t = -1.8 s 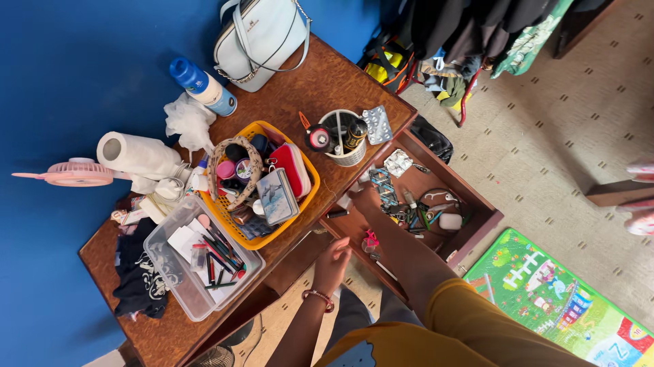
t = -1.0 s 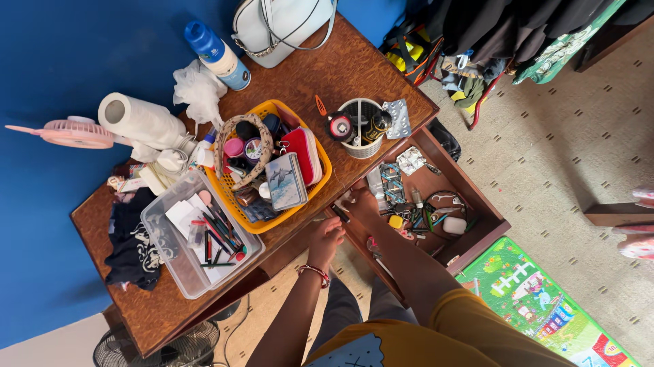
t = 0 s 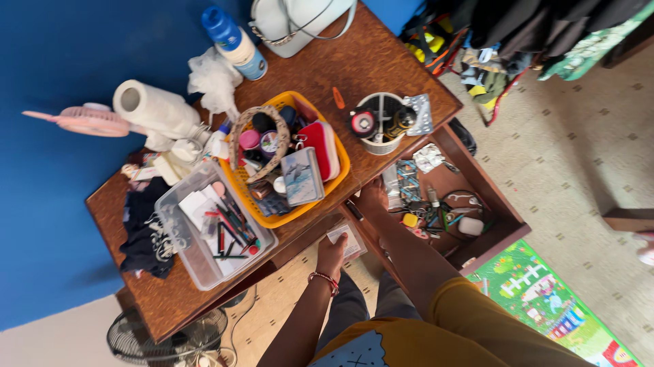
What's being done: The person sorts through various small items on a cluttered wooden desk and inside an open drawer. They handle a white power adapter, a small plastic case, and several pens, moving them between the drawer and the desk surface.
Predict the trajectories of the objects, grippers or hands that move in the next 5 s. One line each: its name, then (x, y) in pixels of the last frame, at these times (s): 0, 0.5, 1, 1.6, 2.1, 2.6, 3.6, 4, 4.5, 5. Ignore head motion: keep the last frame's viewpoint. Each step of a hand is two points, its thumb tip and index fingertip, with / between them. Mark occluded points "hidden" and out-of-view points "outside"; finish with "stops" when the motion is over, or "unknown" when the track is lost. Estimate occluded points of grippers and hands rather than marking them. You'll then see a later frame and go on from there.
white power adapter with cable: (375, 197) (392, 195) (486, 235) (427, 232) (368, 282) (242, 259) (243, 261) (241, 291) (258, 338) (260, 293)
small flat white plastic case: (346, 243) (348, 241) (373, 200) (377, 206) stops
left hand: (345, 234)/(347, 231) (350, 236)/(348, 229) (372, 202)/(357, 190) (431, 241)/(422, 210) (365, 292)/(367, 252) (245, 268)/(241, 235) (235, 284)/(224, 251) (261, 272)/(250, 246) (232, 365)/(262, 312) (228, 301)/(253, 260)
right hand: (348, 197)/(368, 175) (381, 198)/(381, 194) (484, 229)/(478, 226) (455, 223)/(431, 212) (392, 250)/(380, 253) (293, 310)/(299, 296) (279, 277)/(289, 280) (251, 353)/(257, 340) (275, 289)/(279, 286) (278, 281)/(280, 268)

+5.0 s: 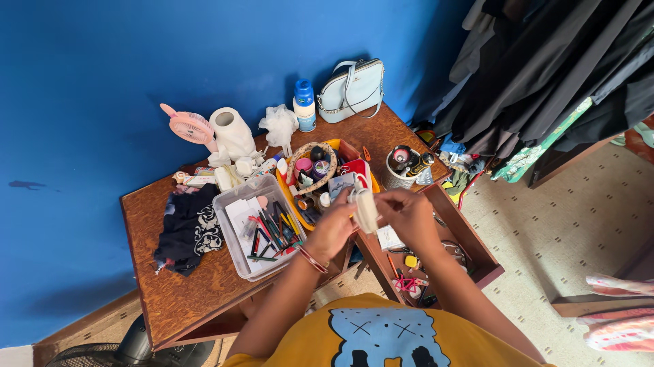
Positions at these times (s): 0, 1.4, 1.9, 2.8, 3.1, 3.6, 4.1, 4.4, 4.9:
white power adapter with cable: (365, 210) (345, 218) (261, 201) (233, 166) (237, 159) stops
left hand: (352, 203)/(363, 187) (345, 205)/(347, 194) (253, 188)/(256, 182) (229, 163)/(225, 160) (244, 157)/(233, 149) (383, 214)/(379, 199) (407, 264)/(406, 261) (404, 248)/(403, 247) (396, 238)/(398, 237)
right hand: (377, 204)/(376, 198) (353, 216)/(360, 215) (268, 216)/(263, 195) (238, 170)/(242, 168) (246, 162)/(248, 153) (376, 208)/(377, 203) (432, 268)/(433, 267) (434, 248)/(433, 249) (432, 239)/(435, 242)

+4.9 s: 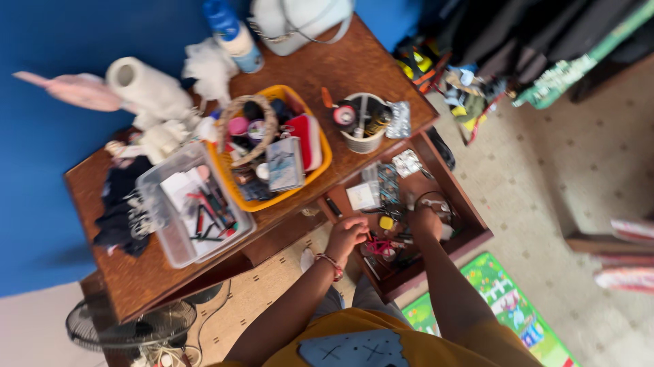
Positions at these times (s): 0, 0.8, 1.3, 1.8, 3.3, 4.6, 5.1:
small flat white plastic case: (362, 197) (362, 197) (362, 197) (362, 197) (348, 213) (353, 192) (354, 185)
thin black headband: (432, 206) (248, 137) (248, 130) stops
long clear plastic packet: (370, 174) (370, 174) (370, 174) (370, 174) (376, 188) (377, 233) (376, 233)
blue patterned blister pack: (388, 185) (388, 185) (388, 185) (388, 185) (388, 185) (369, 204) (365, 204)
left hand: (360, 224)/(366, 221) (238, 201)/(239, 191) (287, 209)/(293, 200) (368, 231)/(365, 217) (339, 208)/(344, 210) (357, 198)/(352, 192) (365, 196)/(365, 194)
right hand: (412, 212)/(417, 214) (259, 181)/(248, 173) (291, 212)/(290, 206) (374, 227)/(379, 222) (379, 193)/(379, 184) (370, 205)/(380, 208) (393, 174)/(416, 149)

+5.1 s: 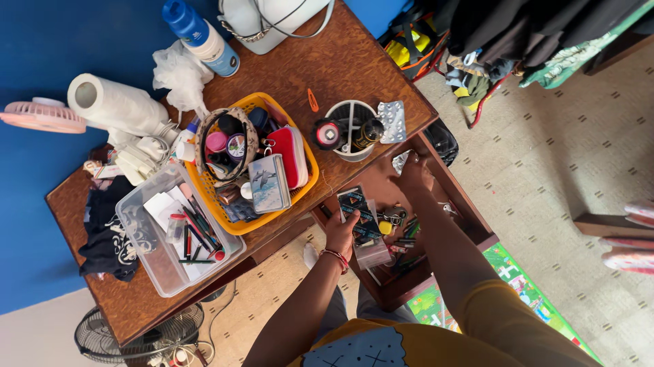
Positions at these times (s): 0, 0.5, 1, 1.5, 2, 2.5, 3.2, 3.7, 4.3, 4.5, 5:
small flat white plastic case: (345, 196) (337, 204) (334, 226) (326, 221) (411, 120) (388, 92) (395, 104) stops
long clear plastic packet: (370, 248) (365, 258) (353, 291) (352, 295) (412, 180) (401, 143) (407, 148) stops
blue patterned blister pack: (359, 214) (353, 222) (340, 230) (332, 215) (413, 132) (394, 105) hidden hidden hidden hidden hidden
silver and gold blister pack: (402, 161) (408, 163) (367, 249) (332, 259) (413, 149) (390, 113) (391, 134) stops
coiled black cable: (393, 215) (393, 215) (393, 215) (393, 215) (393, 215) (393, 215) (374, 211) (383, 210) (431, 222) (423, 201) (400, 117)
left hand: (357, 211)/(357, 207) (351, 221)/(350, 217) (333, 244)/(338, 239) (332, 250)/(332, 234) (357, 204)/(352, 189) (340, 199)/(340, 187) (337, 248)/(341, 241) (349, 250)/(352, 243) (433, 224)/(433, 210) (430, 215)/(427, 200) (434, 217)/(419, 196)
right hand: (390, 179)/(415, 151) (416, 169)/(422, 166) (380, 238)/(374, 230) (341, 254)/(353, 232) (417, 153)/(424, 142) (397, 112)/(409, 98) (379, 228)/(391, 216) (396, 209)/(400, 204) (435, 250)/(422, 255) (433, 226)/(425, 227) (407, 105)/(403, 104)

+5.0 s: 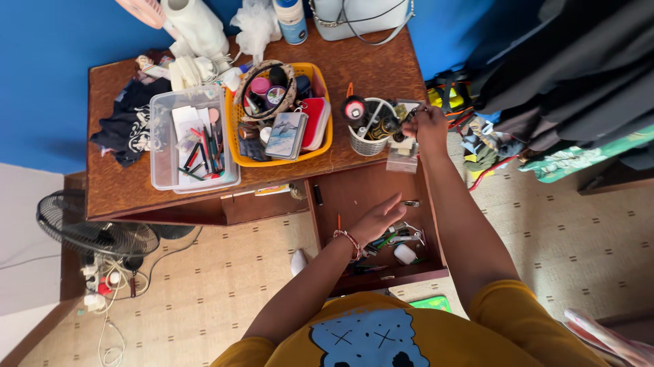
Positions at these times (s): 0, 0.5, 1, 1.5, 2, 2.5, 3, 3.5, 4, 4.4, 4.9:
coiled black cable: (411, 120) (423, 86) (404, 102) (396, 98) stops
short black pen-like tube: (318, 195) (318, 195) (318, 195) (318, 195) (322, 197) (336, 205) (362, 200) (370, 201) (369, 206) (401, 162) (396, 91)
left hand: (403, 208)/(398, 193) (380, 203)/(384, 199) (377, 195)/(383, 189) (313, 204)/(321, 201) (291, 214)/(300, 207) (305, 203)/(310, 194) (351, 209)/(355, 196) (363, 213)/(365, 196) (359, 218)/(360, 197) (367, 204)/(359, 168) (348, 183)/(348, 170)
right hand: (421, 111)/(418, 110) (427, 103)/(424, 95) (403, 131)/(399, 118) (371, 209)/(370, 205) (315, 195)/(317, 195) (330, 207)/(333, 202) (384, 209)/(381, 202) (403, 206)/(398, 205) (395, 209)/(390, 210) (410, 167)/(414, 158) (387, 103)/(392, 95)

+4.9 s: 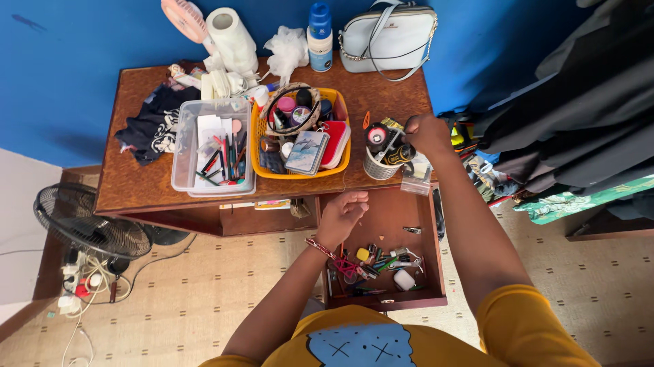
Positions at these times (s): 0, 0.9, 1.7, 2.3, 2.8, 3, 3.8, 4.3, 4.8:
small flat white plastic case: (426, 148) (426, 148) (426, 148) (426, 148) (426, 148) (426, 148) (433, 138) (439, 141) (439, 141)
small yellow sharpener: (363, 254) (363, 254) (367, 264) (364, 258) (365, 247) (379, 228) (411, 141) stops
left hand: (365, 208)/(365, 196) (365, 257)/(365, 257) (346, 255)/(351, 257) (352, 238)/(368, 247) (359, 239)/(367, 243) (375, 225)/(380, 226) (388, 201)/(395, 198) (375, 204)/(381, 201) (362, 250)/(364, 249)
right hand: (403, 140)/(408, 133) (409, 263)/(402, 254) (375, 266)/(369, 256) (364, 268)/(363, 263) (362, 254)/(366, 242) (376, 232)/(381, 221) (413, 155)/(412, 149) (439, 173)/(437, 166) (421, 267)/(421, 268)

